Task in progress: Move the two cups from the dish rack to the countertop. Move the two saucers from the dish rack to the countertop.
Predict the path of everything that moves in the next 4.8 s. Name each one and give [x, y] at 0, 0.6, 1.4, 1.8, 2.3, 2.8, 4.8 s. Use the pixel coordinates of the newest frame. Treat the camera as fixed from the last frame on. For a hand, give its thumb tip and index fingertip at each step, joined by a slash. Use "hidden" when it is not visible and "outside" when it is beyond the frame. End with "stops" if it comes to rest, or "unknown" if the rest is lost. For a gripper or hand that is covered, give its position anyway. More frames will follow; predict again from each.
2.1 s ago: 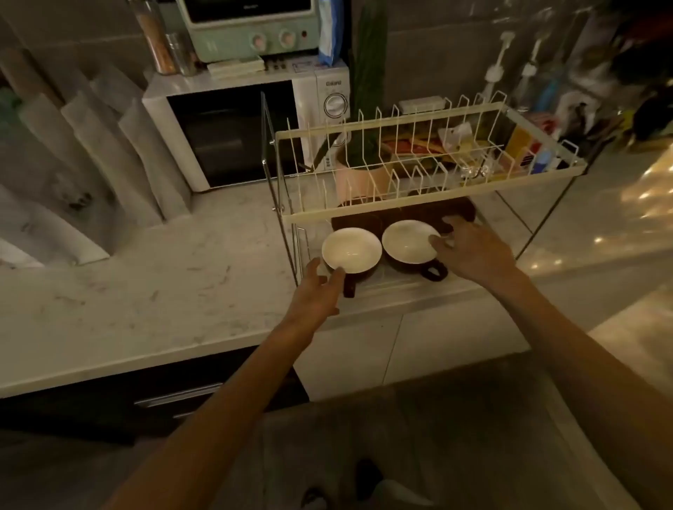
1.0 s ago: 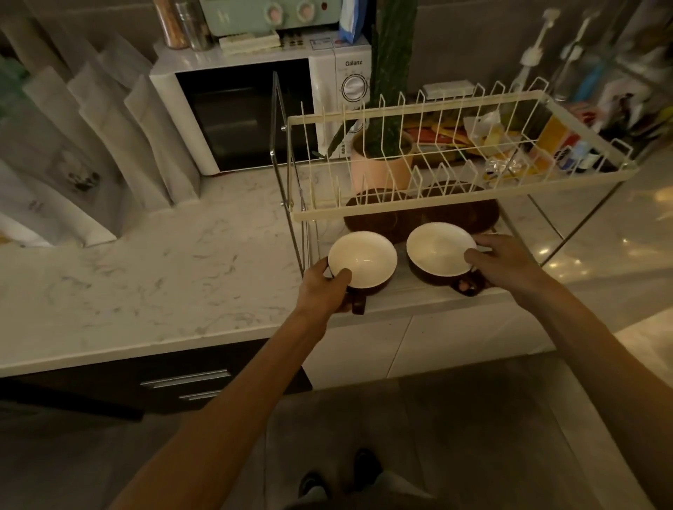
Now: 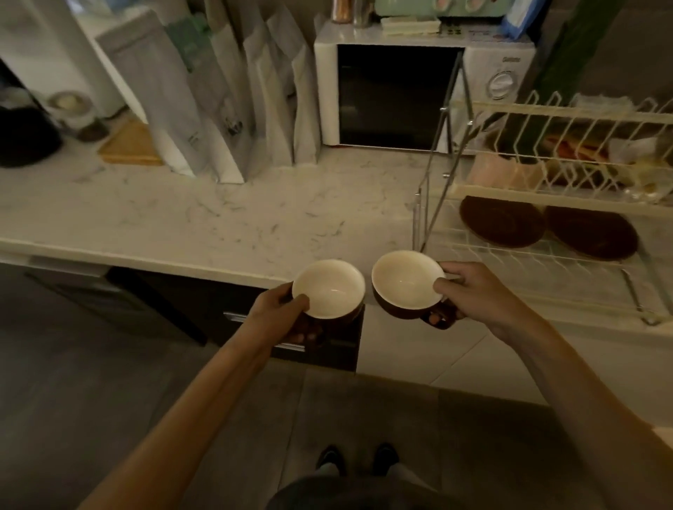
brown cup with white interior: [329, 293] [237, 250] [198, 219] stops
brown cup with white interior: [407, 284] [312, 239] [249, 200] stops
left hand: [307, 300]/[308, 286] [220, 259]/[214, 251] [188, 227]/[176, 227] [190, 223]/[177, 222] [188, 219]/[171, 219] [201, 221]/[190, 205] unknown
right hand: [434, 284]/[421, 266] [333, 240]/[329, 229] [266, 203]/[264, 198] [266, 202]/[267, 198] [260, 194]/[268, 197] [258, 193]/[264, 185] unknown

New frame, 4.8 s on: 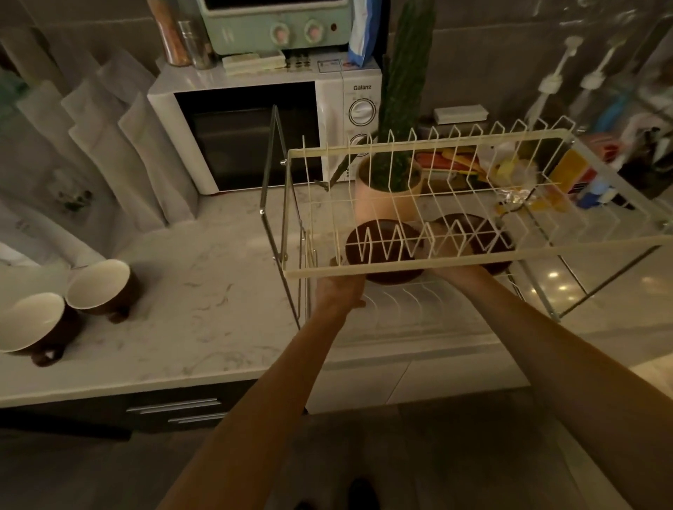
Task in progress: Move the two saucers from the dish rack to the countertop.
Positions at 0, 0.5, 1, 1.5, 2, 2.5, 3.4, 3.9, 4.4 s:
dark brown saucer: [386, 251] [386, 257] [386, 263] [386, 315] [334, 388] [224, 398] [197, 296] [205, 279] [207, 267]

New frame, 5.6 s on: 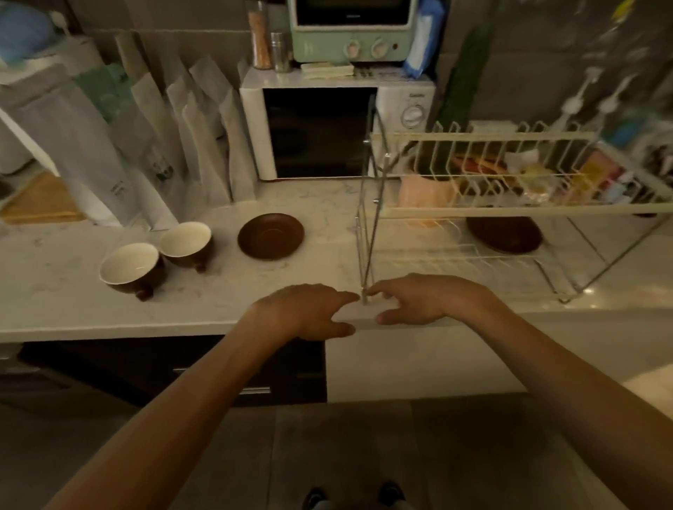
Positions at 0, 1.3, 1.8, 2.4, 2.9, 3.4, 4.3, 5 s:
dark brown saucer: [504, 231] [504, 231] [501, 237] [496, 247] [465, 282] [386, 333] [284, 298] [287, 290]

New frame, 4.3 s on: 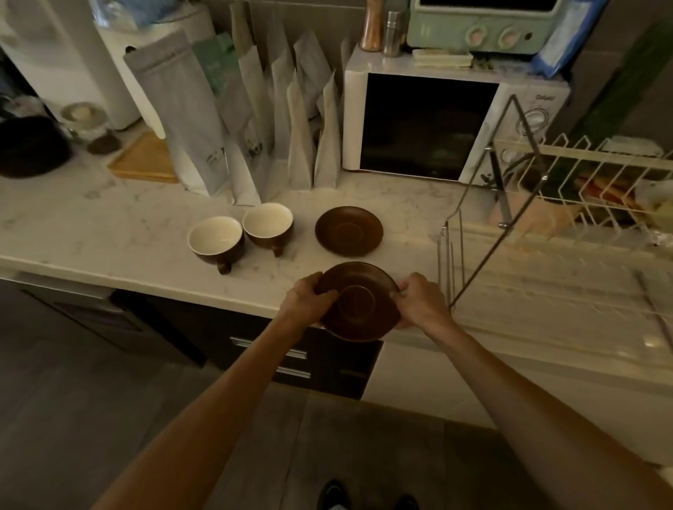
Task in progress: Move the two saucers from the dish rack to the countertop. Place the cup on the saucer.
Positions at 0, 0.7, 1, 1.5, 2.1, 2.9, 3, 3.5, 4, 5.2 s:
brown cup with white interior: [268, 226] [268, 226] [268, 226] [268, 226] [268, 226] [279, 215] [289, 208] [344, 213] [349, 217] [348, 218]
left hand: [335, 290]/[333, 276] [337, 280]/[331, 266] [338, 278]/[332, 266] [286, 249]/[278, 239] [264, 234]/[260, 239] [269, 221]/[269, 226] [277, 214]/[276, 219] [327, 215]/[321, 213] [331, 218]/[330, 217] [327, 219]/[322, 217]
right hand: [392, 289]/[395, 298] [391, 281]/[397, 286] [391, 280]/[399, 279] [348, 230]/[357, 222] [289, 207]/[297, 212] [300, 213]/[299, 210] [311, 208]/[309, 205] [367, 215]/[363, 213] [371, 219]/[367, 217] [369, 212]/[375, 211]

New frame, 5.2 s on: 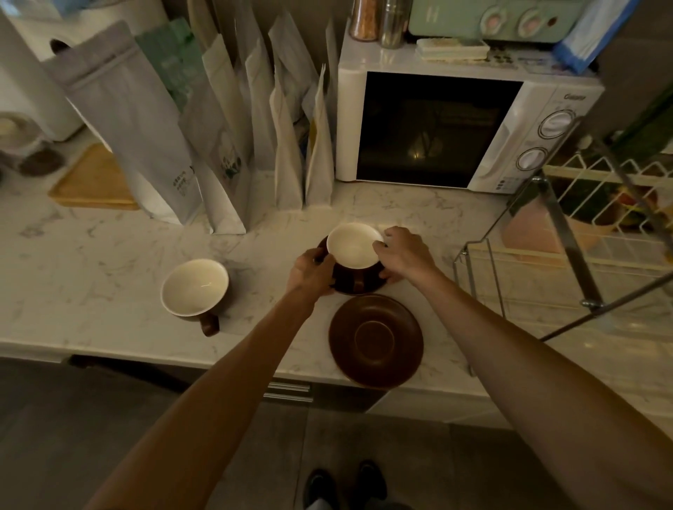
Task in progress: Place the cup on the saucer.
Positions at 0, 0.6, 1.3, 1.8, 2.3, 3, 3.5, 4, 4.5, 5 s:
brown cup with white interior: [196, 291] [196, 291] [196, 291] [193, 292] [219, 297] [342, 327] [379, 335] stops
left hand: [331, 256]/[323, 250] [210, 260]/[202, 246] [164, 295]/[154, 286] [179, 303]/[166, 280] [203, 306]/[191, 282] [314, 333]/[301, 299] [354, 340]/[345, 309] [358, 341]/[347, 311] [355, 330]/[337, 308] [354, 335]/[344, 322]
right hand: [378, 243]/[383, 239] [267, 249]/[276, 234] [214, 274]/[228, 261] [225, 275]/[224, 272] [250, 282]/[247, 277] [370, 314]/[363, 305] [406, 324]/[398, 310] [408, 326]/[402, 309] [409, 316]/[408, 309] [403, 317]/[400, 310]

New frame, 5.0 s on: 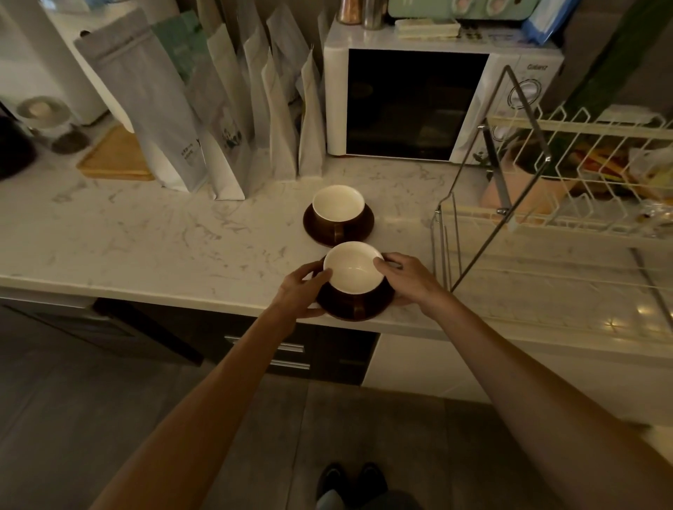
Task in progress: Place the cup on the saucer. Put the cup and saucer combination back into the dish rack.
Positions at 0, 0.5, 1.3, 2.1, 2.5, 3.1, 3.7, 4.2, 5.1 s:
brown cup with white interior: [353, 272] [352, 282] [422, 357] [637, 359] [666, 298] outside outside outside outside
dark brown saucer: [354, 291] [353, 300] [410, 367] [596, 371] [631, 316] [659, 284] [663, 277] outside outside
left hand: [330, 272]/[324, 265] [328, 282]/[325, 270] [384, 343]/[377, 323] [567, 336]/[548, 312] [603, 281]/[587, 266] [634, 252]/[620, 253] [632, 248]/[613, 244] [630, 251]/[622, 258] [382, 332]/[369, 290]
right hand: [374, 257]/[375, 256] [375, 270]/[373, 265] [441, 333]/[432, 324] [632, 332]/[623, 323] [663, 281]/[650, 277] outside outside/[672, 256] outside [425, 333]/[411, 283]

